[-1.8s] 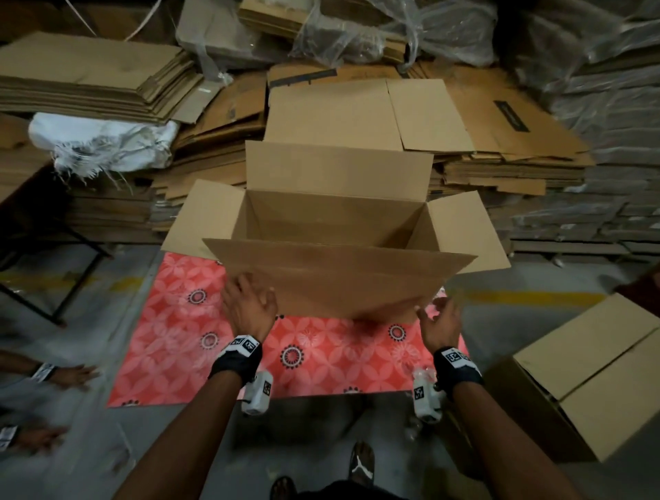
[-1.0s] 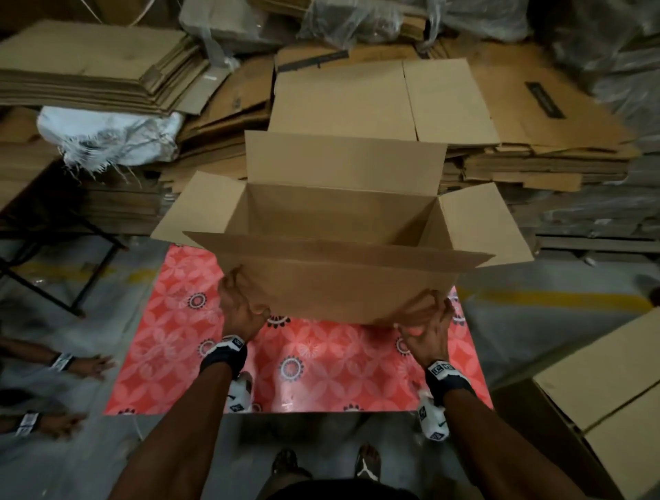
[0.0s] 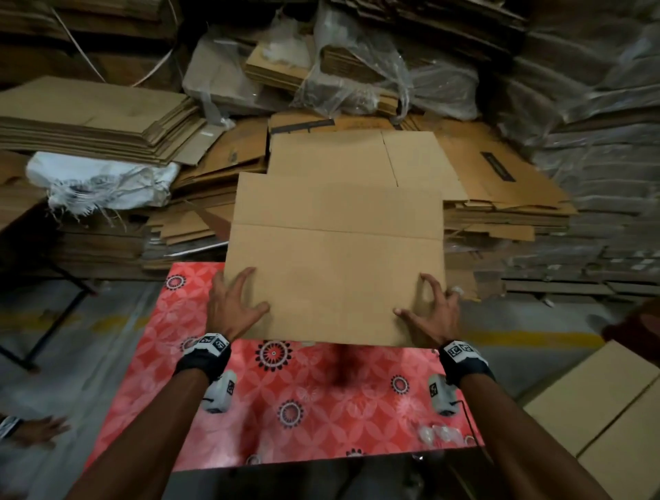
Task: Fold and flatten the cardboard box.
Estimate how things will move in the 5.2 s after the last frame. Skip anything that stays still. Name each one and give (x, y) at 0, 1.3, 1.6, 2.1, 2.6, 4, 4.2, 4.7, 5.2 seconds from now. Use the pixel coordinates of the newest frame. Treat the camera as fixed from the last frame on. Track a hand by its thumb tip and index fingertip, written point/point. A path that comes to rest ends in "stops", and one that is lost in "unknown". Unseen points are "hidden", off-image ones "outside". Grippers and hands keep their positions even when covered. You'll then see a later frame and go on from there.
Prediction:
brown cardboard box: (336, 263) (335, 302) (341, 264) (333, 295) (334, 292) (349, 302) (350, 303) (346, 307) (344, 306)
strip of clear packing tape: hidden (335, 335) (341, 258) (332, 255) (333, 249) (348, 270) stops
left hand: (269, 306)/(253, 269) (252, 334)/(199, 301) (259, 260)/(241, 235) (258, 257)/(242, 235) (257, 252)/(241, 230) (269, 335)/(263, 323) (268, 343)/(266, 332) (277, 350)/(271, 343) (274, 346)/(273, 344)
right hand: (396, 310)/(422, 276) (411, 332)/(450, 310) (414, 269)/(435, 249) (401, 259)/(414, 245) (388, 263)/(400, 253) (280, 339)/(298, 297) (280, 351)/(286, 301) stops

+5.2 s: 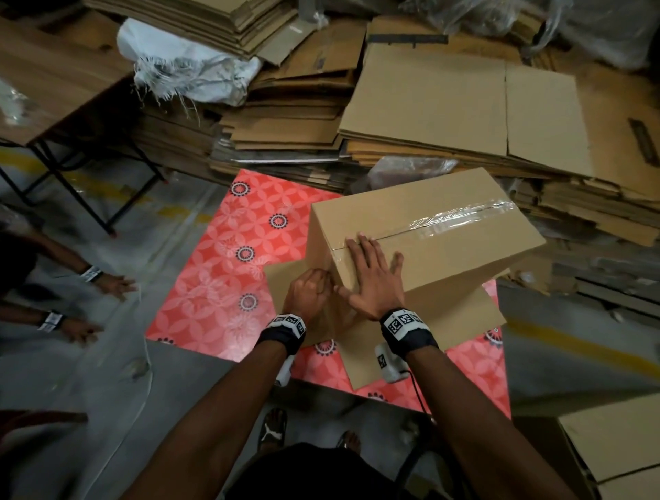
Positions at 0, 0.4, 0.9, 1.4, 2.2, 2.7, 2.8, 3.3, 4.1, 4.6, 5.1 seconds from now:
brown cardboard box: (418, 263) (417, 263) (418, 264) (418, 262) (416, 259) (419, 260) (419, 260) (421, 261) (409, 281) (409, 280) (419, 279)
strip of clear packing tape: (425, 226) (426, 224) (424, 225) (422, 225) (431, 223) (426, 224) (431, 225) (444, 224) (437, 237) (438, 237) (446, 239)
left hand: (328, 280)/(326, 278) (329, 277)/(327, 274) (327, 283)/(326, 277) (327, 278)/(326, 277) (320, 271)/(318, 273) (318, 234)/(319, 235) (327, 233)/(327, 231) (343, 263)/(326, 231) (319, 259)/(313, 219) (324, 255)/(325, 237) (354, 275)/(340, 240)
right hand: (337, 287)/(351, 239) (336, 286)/(351, 239) (337, 285)/(351, 238) (336, 283)/(351, 238) (337, 284)/(352, 238) (333, 274)/(346, 233) (338, 258)/(344, 232) (364, 247)/(359, 243) (363, 224)/(358, 234) (359, 239)/(362, 242) (353, 245)/(373, 237)

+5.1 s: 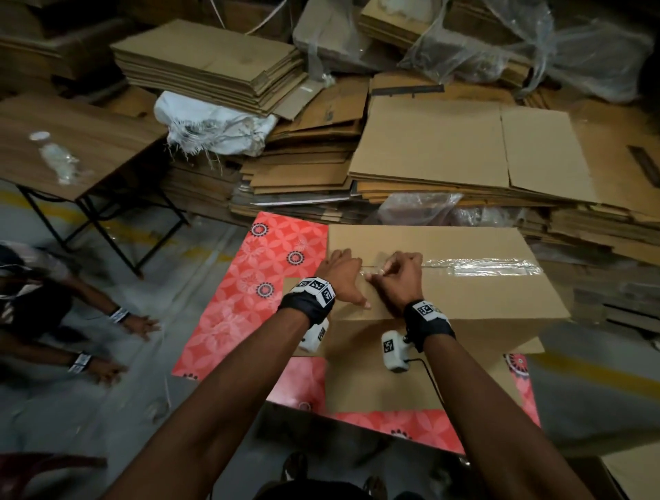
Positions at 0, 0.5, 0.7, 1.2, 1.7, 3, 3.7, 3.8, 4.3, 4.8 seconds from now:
brown cardboard box: (433, 307) (443, 315) (446, 315) (429, 304) (420, 302) (420, 308) (415, 307) (413, 309) stops
strip of clear packing tape: (456, 268) (465, 269) (467, 274) (461, 272) (456, 272) (485, 273) (479, 277) (478, 281) (485, 282) (494, 285)
left hand: (370, 306)/(354, 273) (357, 308)/(355, 257) (354, 308)/(353, 258) (344, 293)/(349, 247) (365, 277)/(357, 252) (396, 276)/(395, 258) (393, 317)/(391, 276) (389, 318)/(389, 275) (386, 318)/(384, 276) (424, 311)/(412, 274)
right hand: (367, 277)/(386, 269) (389, 279)/(378, 266) (390, 281)/(382, 267) (379, 267)/(387, 261) (387, 265)/(381, 257) (421, 267)/(426, 262) (430, 274)/(423, 258) (420, 275)/(416, 266) (437, 262)/(428, 265) (448, 270)/(445, 263)

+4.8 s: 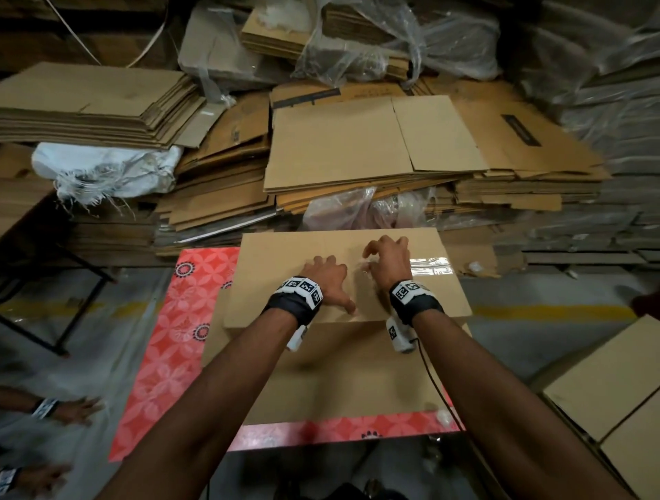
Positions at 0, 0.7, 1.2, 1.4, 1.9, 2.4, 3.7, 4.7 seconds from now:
brown cardboard box: (345, 314) (345, 315) (319, 315) (318, 315) (314, 313) (310, 313) (313, 312) (310, 306)
strip of clear packing tape: (415, 267) (422, 267) (387, 281) (384, 284) (388, 285) (426, 257) (428, 267) (435, 282)
left hand: (357, 311)/(340, 277) (360, 329)/(350, 285) (330, 331)/(329, 276) (366, 304)/(350, 263) (366, 317)/(356, 278) (367, 317)/(356, 278) (382, 335)/(387, 294) (406, 340)/(409, 276)
right hand: (372, 264)/(368, 258) (386, 269)/(381, 264) (383, 268)/(377, 274) (372, 281)/(381, 274) (384, 289)/(383, 278) (410, 253)/(414, 257) (422, 271)/(433, 262) (428, 285)/(423, 295)

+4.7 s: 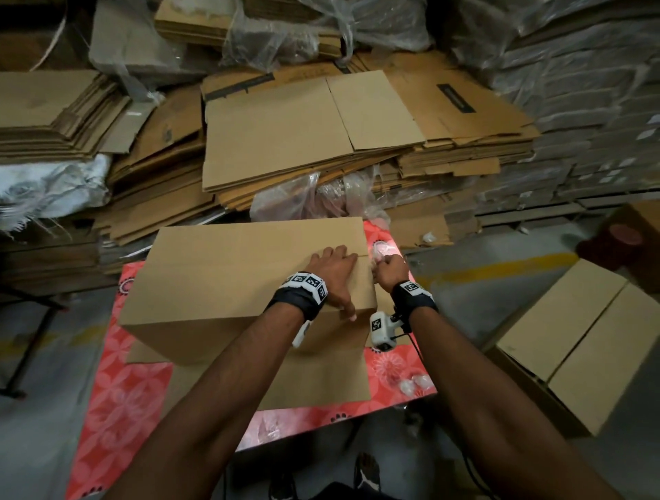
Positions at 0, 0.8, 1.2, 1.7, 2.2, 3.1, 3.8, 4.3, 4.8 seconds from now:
brown cardboard box: (256, 304) (250, 305) (244, 307) (247, 309) (247, 309) (223, 290) (225, 281) (233, 280) (232, 258)
strip of clear packing tape: (377, 260) (387, 267) (417, 342) (413, 383) (418, 380) (399, 390) stops
left hand: (355, 321)/(354, 258) (353, 317)/(352, 267) (369, 323)/(357, 261) (368, 325)/(358, 262) (368, 324)/(358, 261) (253, 342)/(283, 283) (268, 300)/(250, 263) (269, 299)/(265, 274) (267, 278)/(261, 262)
right hand: (377, 263)/(374, 274) (394, 267)/(380, 267) (409, 339)/(415, 345) (423, 377)/(425, 376) (430, 381)/(426, 370) (314, 296)/(311, 254) (315, 248)/(312, 249) (325, 257)/(328, 260) (301, 278)/(321, 249)

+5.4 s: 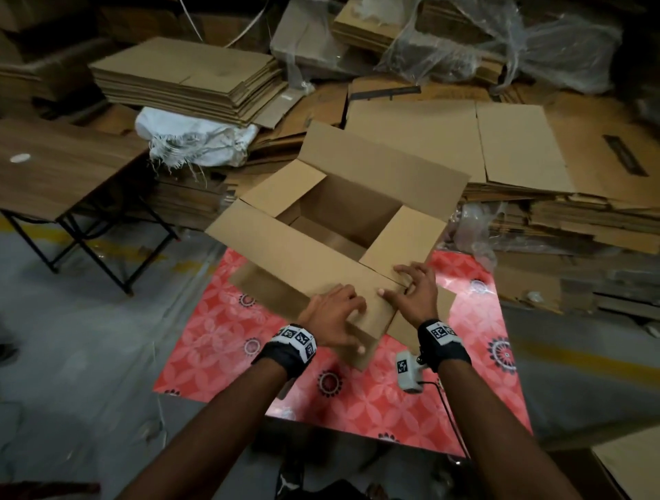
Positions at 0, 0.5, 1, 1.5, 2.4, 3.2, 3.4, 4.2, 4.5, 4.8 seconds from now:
brown cardboard box: (338, 237) (337, 241) (344, 252) (357, 255) (365, 254) (348, 251) (343, 247) (345, 247) (335, 249) (332, 243)
left hand: (364, 345)/(359, 311) (359, 289)/(361, 263) (392, 304)/(386, 274) (392, 303)/(386, 273) (333, 265)/(338, 256) (267, 210)/(261, 215) (208, 211)/(195, 205) (261, 265)/(254, 241) (279, 307)/(296, 265) (283, 237)/(230, 204)
right hand: (381, 292)/(393, 273) (396, 305)/(406, 280) (401, 287)/(400, 272) (467, 275)/(519, 282) (341, 280)/(346, 261) (313, 287)/(321, 269) (313, 289)/(321, 270) (311, 285)/(322, 262) (339, 321)/(335, 275) (391, 262)/(461, 255)

